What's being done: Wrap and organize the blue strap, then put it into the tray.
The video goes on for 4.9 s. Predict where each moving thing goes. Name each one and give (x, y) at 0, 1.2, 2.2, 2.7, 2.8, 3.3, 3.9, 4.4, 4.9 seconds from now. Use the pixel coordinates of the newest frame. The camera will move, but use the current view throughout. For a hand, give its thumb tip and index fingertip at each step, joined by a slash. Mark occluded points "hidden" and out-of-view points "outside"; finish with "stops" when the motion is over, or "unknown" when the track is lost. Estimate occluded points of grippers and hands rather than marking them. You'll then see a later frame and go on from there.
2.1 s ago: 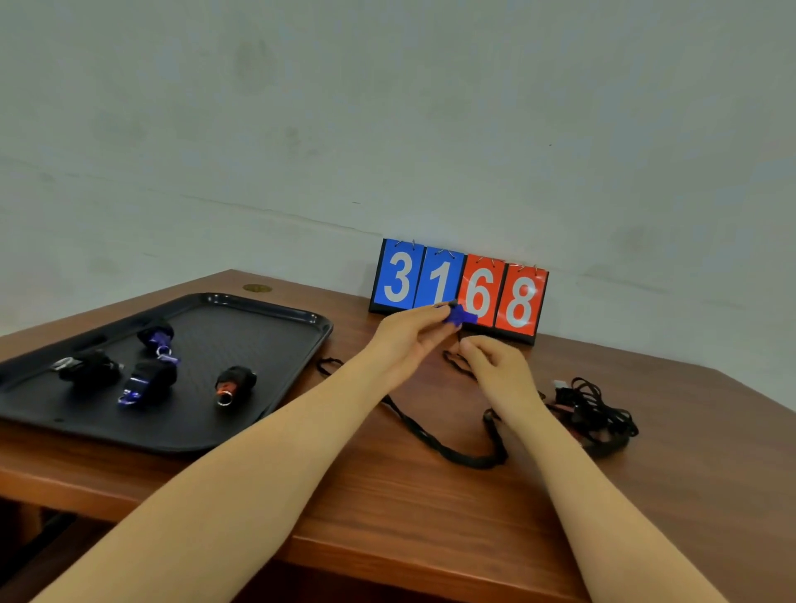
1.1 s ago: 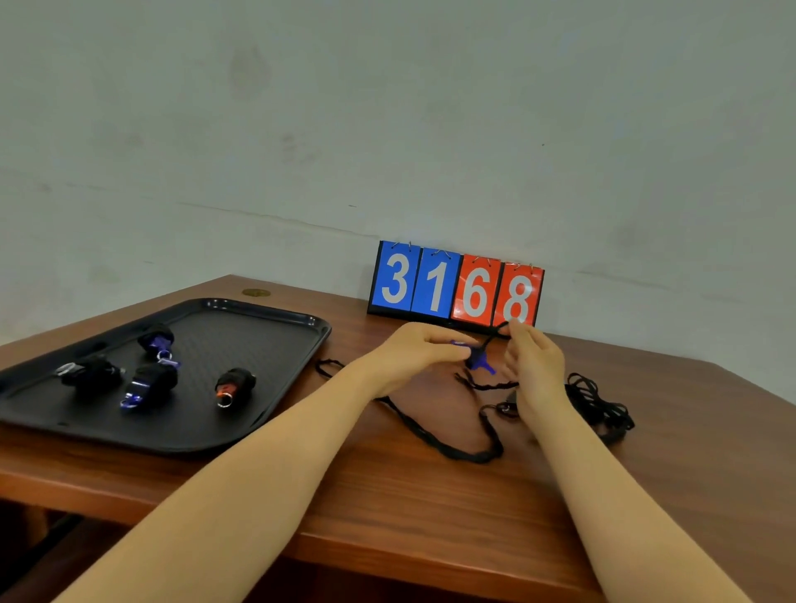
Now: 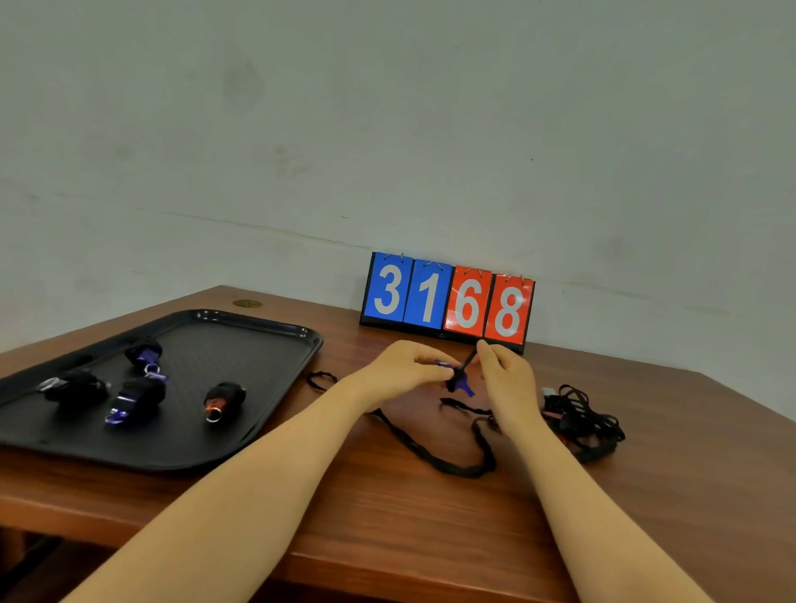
blue whistle with strap: (459, 379) (446, 369) (426, 354) (454, 340) (453, 334) (451, 334) (444, 327) (447, 328) (443, 340)
left hand: (452, 369)/(462, 359) (439, 360)/(446, 348) (422, 345)/(426, 333) (444, 334)/(453, 326) (443, 330)/(451, 324) (438, 330)/(440, 319) (435, 327)/(437, 322) (437, 330)/(440, 326) (433, 334)/(431, 327)
right hand: (481, 340)/(468, 362) (475, 342)/(462, 346) (445, 360)/(438, 362) (470, 343)/(458, 348) (467, 346)/(453, 357) (468, 342)/(463, 339) (462, 339)/(458, 336) (457, 345)/(455, 338) (450, 353)/(452, 352)

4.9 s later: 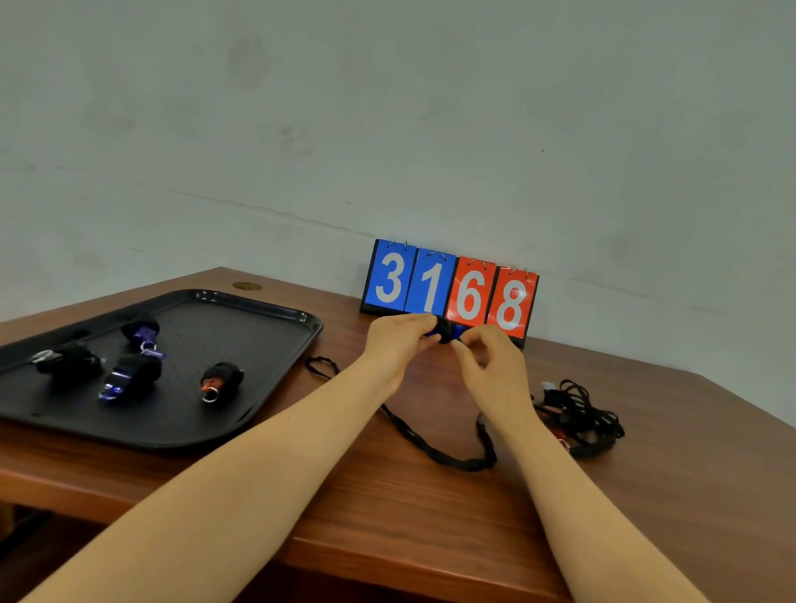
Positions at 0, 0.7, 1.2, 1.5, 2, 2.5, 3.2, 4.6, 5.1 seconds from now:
left hand: (436, 323)/(433, 316) (434, 325)/(436, 321) (433, 326)/(440, 319) (435, 322)/(448, 315) (436, 341)/(451, 326) (451, 330)/(452, 332) (448, 328)/(455, 327) (441, 317)/(449, 318) (447, 326)/(451, 327)
right hand: (453, 343)/(454, 342) (458, 342)/(456, 337) (457, 341)/(451, 335) (463, 333)/(453, 326) (469, 328)/(465, 317) (460, 333)/(455, 323) (465, 330)/(455, 325) (446, 335)/(451, 315) (460, 331)/(468, 307)

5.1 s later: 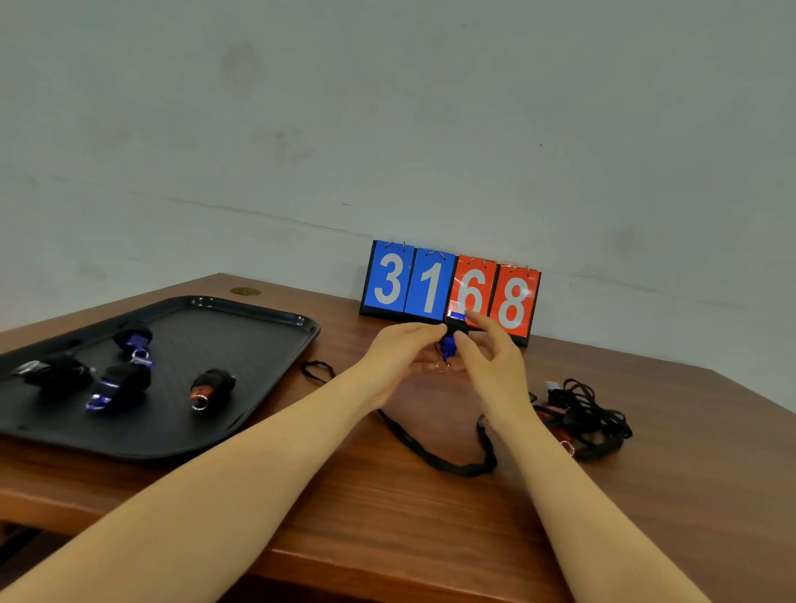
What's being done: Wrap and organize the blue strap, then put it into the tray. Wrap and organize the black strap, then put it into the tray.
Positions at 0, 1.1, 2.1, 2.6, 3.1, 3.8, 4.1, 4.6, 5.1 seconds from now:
blue whistle with strap: (453, 336) (239, 321) (204, 356) stops
black whistle with black strap: (453, 469) (453, 469) (453, 469) (453, 469) (520, 405) (458, 388) (436, 369) (441, 343) (429, 348)
left hand: (443, 327)/(449, 327) (103, 297)/(110, 301) (143, 308)/(169, 291) (418, 362)/(440, 353) (523, 395)/(514, 378) (457, 328)/(460, 322) (437, 316)/(438, 310) (409, 340)/(410, 326) (380, 315)/(375, 315)
right hand: (457, 330)/(465, 306) (224, 310)/(241, 290) (217, 313)/(230, 304) (461, 402)/(446, 395) (550, 416)/(545, 392) (500, 374)/(497, 356) (435, 392)/(434, 401) (550, 340)/(540, 354) (544, 357)/(536, 371)

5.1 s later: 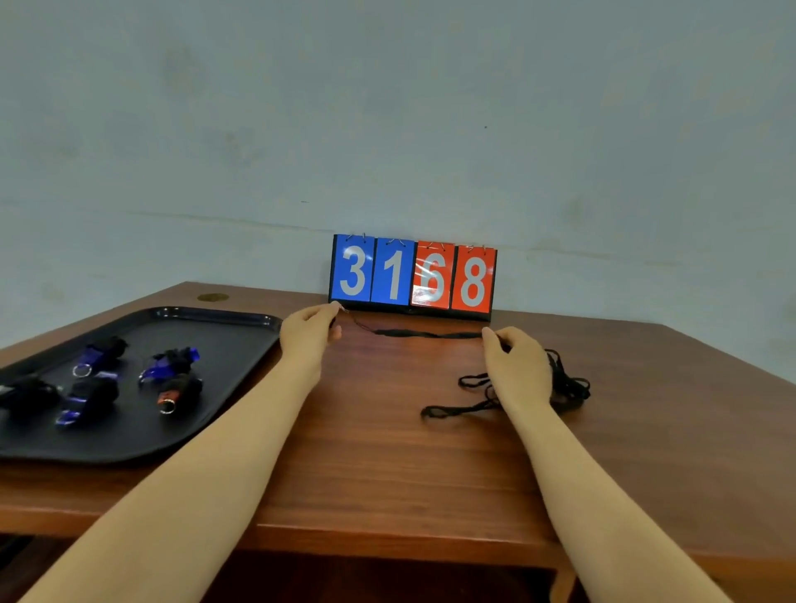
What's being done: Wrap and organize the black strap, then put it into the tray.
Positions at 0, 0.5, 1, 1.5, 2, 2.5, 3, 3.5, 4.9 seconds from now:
black whistle with black strap: (386, 332) (396, 306) (372, 313) (372, 302) (400, 345) (453, 345) (432, 315) (405, 348) (426, 349)
left hand: (337, 306)/(334, 307) (390, 281)/(399, 278) (361, 299)/(364, 291) (355, 297)/(359, 292) (393, 332)/(400, 325) (430, 337)/(447, 327) (411, 311)/(421, 301) (397, 331)/(406, 329) (418, 333)/(424, 329)
right hand: (490, 329)/(485, 342) (406, 360)/(398, 371) (472, 314)/(459, 331) (422, 359)/(411, 367) (465, 322)/(455, 318) (472, 328)/(460, 325) (427, 356)/(412, 363) (419, 354)/(409, 368) (448, 328)/(434, 337)

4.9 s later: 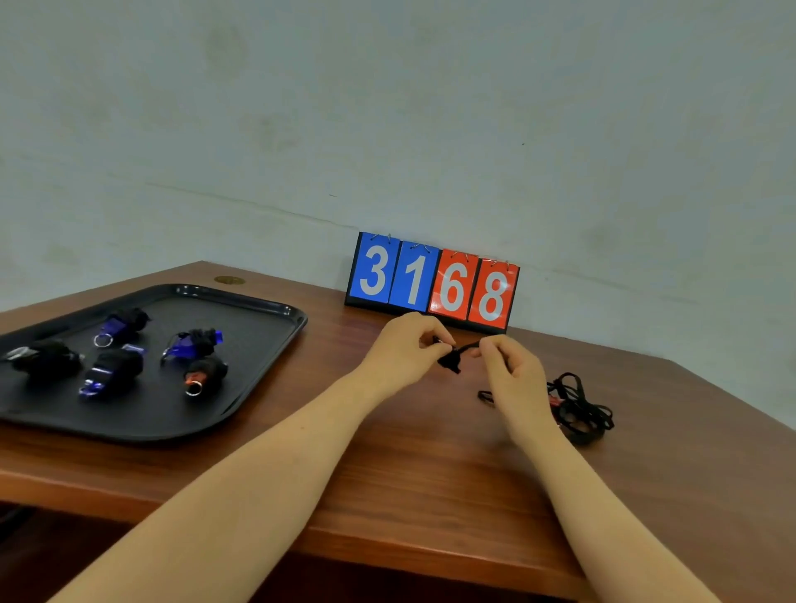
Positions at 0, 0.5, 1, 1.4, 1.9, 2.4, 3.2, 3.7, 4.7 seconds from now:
black whistle with black strap: (451, 359) (473, 332) (446, 342) (432, 344) (491, 361) (479, 328) (448, 343) (473, 347) (460, 332)
left hand: (450, 342)/(456, 339) (458, 325)/(466, 318) (439, 322)/(442, 320) (428, 325)/(431, 322) (476, 348)/(484, 343) (462, 324)/(470, 317) (440, 325)/(443, 322) (463, 335)/(463, 324) (461, 315)/(469, 317)
right hand: (483, 341)/(467, 348) (482, 342)/(462, 351) (450, 363)/(436, 376) (468, 345)/(453, 360) (512, 329)/(491, 342) (493, 340)/(483, 348) (466, 349)/(463, 349) (485, 340)/(478, 337) (472, 344)/(460, 346)

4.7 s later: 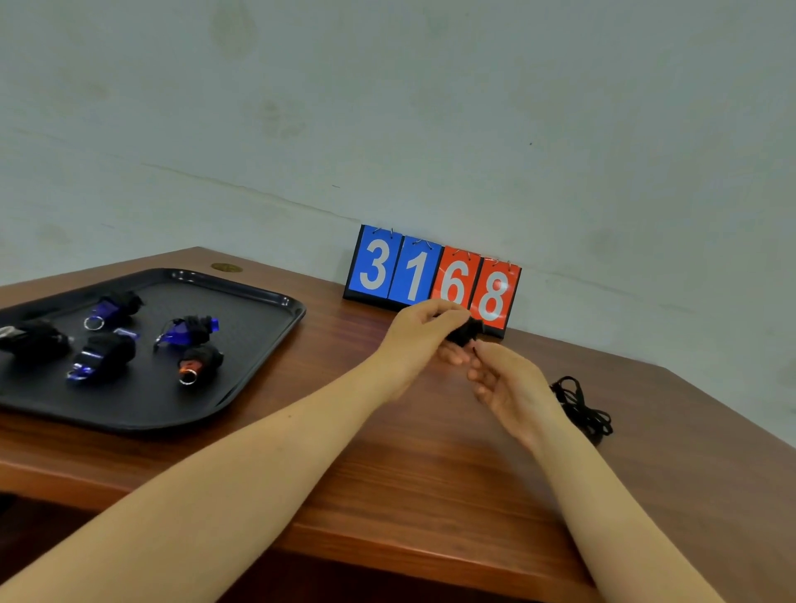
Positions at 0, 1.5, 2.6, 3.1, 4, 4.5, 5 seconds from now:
black whistle with black strap: (464, 331) (458, 339) (448, 334) (460, 334) (459, 353) (464, 351) (457, 341)
left hand: (465, 314)/(473, 316) (473, 333)/(473, 339) (458, 320)/(460, 343) (462, 322)/(471, 337) (462, 330)/(463, 349) (470, 331)/(467, 351) (463, 326)/(467, 339)

